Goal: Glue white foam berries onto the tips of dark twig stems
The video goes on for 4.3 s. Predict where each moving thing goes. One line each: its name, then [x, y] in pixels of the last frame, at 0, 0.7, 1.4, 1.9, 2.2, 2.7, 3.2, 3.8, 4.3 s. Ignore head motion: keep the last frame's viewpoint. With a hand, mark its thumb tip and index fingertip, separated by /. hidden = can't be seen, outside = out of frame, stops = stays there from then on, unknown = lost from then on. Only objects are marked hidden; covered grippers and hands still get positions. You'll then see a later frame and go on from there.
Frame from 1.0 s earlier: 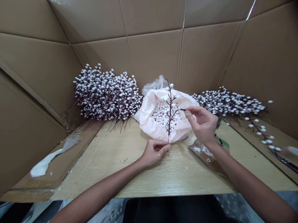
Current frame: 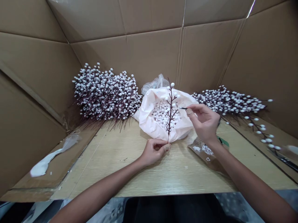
dark twig stem with white berries: [171, 111] [174, 111] [183, 112] stops
small black glue applicator stick: [184, 108] [203, 101] [201, 98] [199, 99] [209, 97] [201, 99] [200, 99] [214, 91] [226, 85]
right hand: [187, 111]/[187, 109] [204, 105]/[206, 101] [204, 105]/[204, 101] [203, 106]/[202, 101] [212, 102]/[212, 98] [205, 105]/[205, 101] [204, 105]/[204, 101] [216, 97]/[218, 91] [226, 90]/[230, 86]

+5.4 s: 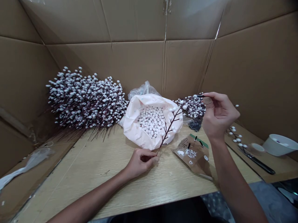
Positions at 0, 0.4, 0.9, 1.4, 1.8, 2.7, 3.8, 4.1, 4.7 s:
dark twig stem with white berries: [171, 123] [171, 123] [171, 123] [171, 122] [169, 122] [168, 122] [164, 118] [164, 118] [161, 108]
small black glue applicator stick: [201, 95] [201, 95] [201, 95] [201, 95] [200, 97] [184, 106] [208, 150] [212, 156] [213, 161]
left hand: [159, 158]/[159, 160] [159, 158]/[160, 160] [159, 158]/[160, 159] [159, 158]/[159, 160] [158, 157]/[159, 158] [158, 157]/[159, 158] [159, 156]/[159, 154] [160, 157]/[160, 156] [163, 162]/[164, 160]
right hand: [206, 98]/[203, 95] [207, 98]/[204, 95] [206, 98]/[203, 96] [207, 98]/[203, 96] [203, 99]/[201, 98] [190, 109]/[185, 108] [211, 150]/[211, 151] [214, 156]/[213, 157] [176, 158]/[172, 148]

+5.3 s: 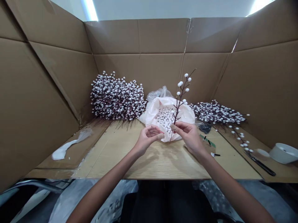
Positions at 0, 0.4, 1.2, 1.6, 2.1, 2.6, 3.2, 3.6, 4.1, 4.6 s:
dark twig stem with white berries: [178, 105] [175, 104] [175, 96] [168, 80] [165, 68] [166, 69] [172, 68] [177, 67] [179, 65] [178, 67]
left hand: [165, 136]/[161, 133] [166, 134]/[162, 132] [177, 113]/[176, 111] [173, 95]/[171, 92] [169, 91]/[169, 88] [168, 92]/[168, 88] [174, 94]/[172, 90] [177, 96]/[175, 91] [179, 96]/[176, 91] [179, 95]/[177, 91]
right hand: [171, 127]/[172, 128] [168, 127]/[169, 129] [169, 119]/[169, 120] [177, 111]/[175, 111] [170, 118]/[169, 117] unknown

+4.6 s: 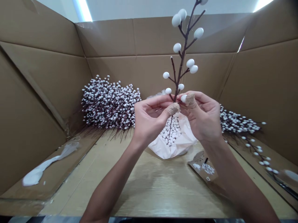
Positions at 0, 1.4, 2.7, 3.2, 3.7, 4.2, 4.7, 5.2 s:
dark twig stem with white berries: [181, 67] [156, 80] [145, 84] [150, 85] [151, 86] [156, 93] [167, 98] [170, 101]
white foam berry: [183, 98] [167, 92] [143, 112] [142, 116] [141, 118] [148, 119] [158, 124] [157, 125]
white foam berry: hidden hidden hidden hidden hidden [177, 105] [191, 96] [188, 100]
left hand: [184, 107]/[180, 101] [165, 101]/[160, 95] [155, 97]/[147, 89] [157, 103]/[150, 93] [156, 104]/[151, 93] [165, 106]/[155, 96] [175, 110]/[165, 101] [181, 113]/[168, 103]
right hand: [186, 97]/[184, 98] [160, 124]/[162, 123] [174, 119]/[171, 119] [170, 121]/[168, 121] unknown

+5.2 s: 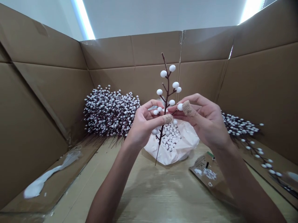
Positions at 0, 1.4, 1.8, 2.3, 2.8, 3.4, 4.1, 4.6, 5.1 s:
dark twig stem with white berries: [165, 108] [164, 107] [163, 107] [163, 108] [153, 106] [149, 109] [165, 110] stops
white foam berry: [180, 107] [173, 111] [171, 112] [170, 111] [162, 100] [157, 102] [174, 112] [171, 113] [170, 114]
left hand: [175, 119]/[163, 111] [174, 118]/[160, 110] [173, 117]/[158, 109] [174, 117]/[157, 109] [160, 109]/[148, 100] [154, 109]/[146, 100] [174, 117]/[156, 107] [174, 118]/[152, 108] [174, 119]/[152, 109]
right hand: [184, 106]/[181, 106] [174, 110]/[171, 110] [172, 111]/[170, 111] [171, 112]/[169, 110] [172, 117]/[163, 114] [164, 128]/[158, 122] [177, 110]/[172, 110] [173, 113]/[170, 112] [170, 114]/[170, 112]

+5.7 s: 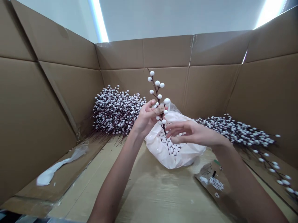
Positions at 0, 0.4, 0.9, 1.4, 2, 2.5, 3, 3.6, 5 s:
dark twig stem with white berries: [161, 110] [164, 110] [154, 114] [151, 115] [150, 118] [150, 121] [158, 128] [171, 132] [174, 133]
white foam berry: [167, 101] [169, 95] hidden hidden hidden hidden hidden hidden hidden
white foam berry: hidden hidden hidden hidden hidden hidden [176, 117] [193, 106] [189, 110]
left hand: [166, 110]/[156, 104] [160, 106]/[161, 102] [148, 99]/[145, 90] [151, 102]/[145, 96] [151, 102]/[151, 94] [154, 104]/[155, 96] [165, 108]/[166, 100] [178, 114]/[177, 106] [186, 120]/[184, 111]
right hand: [172, 140]/[164, 131] [164, 143]/[164, 142] [159, 145]/[161, 148] [160, 146]/[160, 148] [172, 135]/[170, 135] [164, 129]/[164, 131] [179, 119]/[171, 113] [194, 104]/[191, 104] [192, 107]/[191, 106]

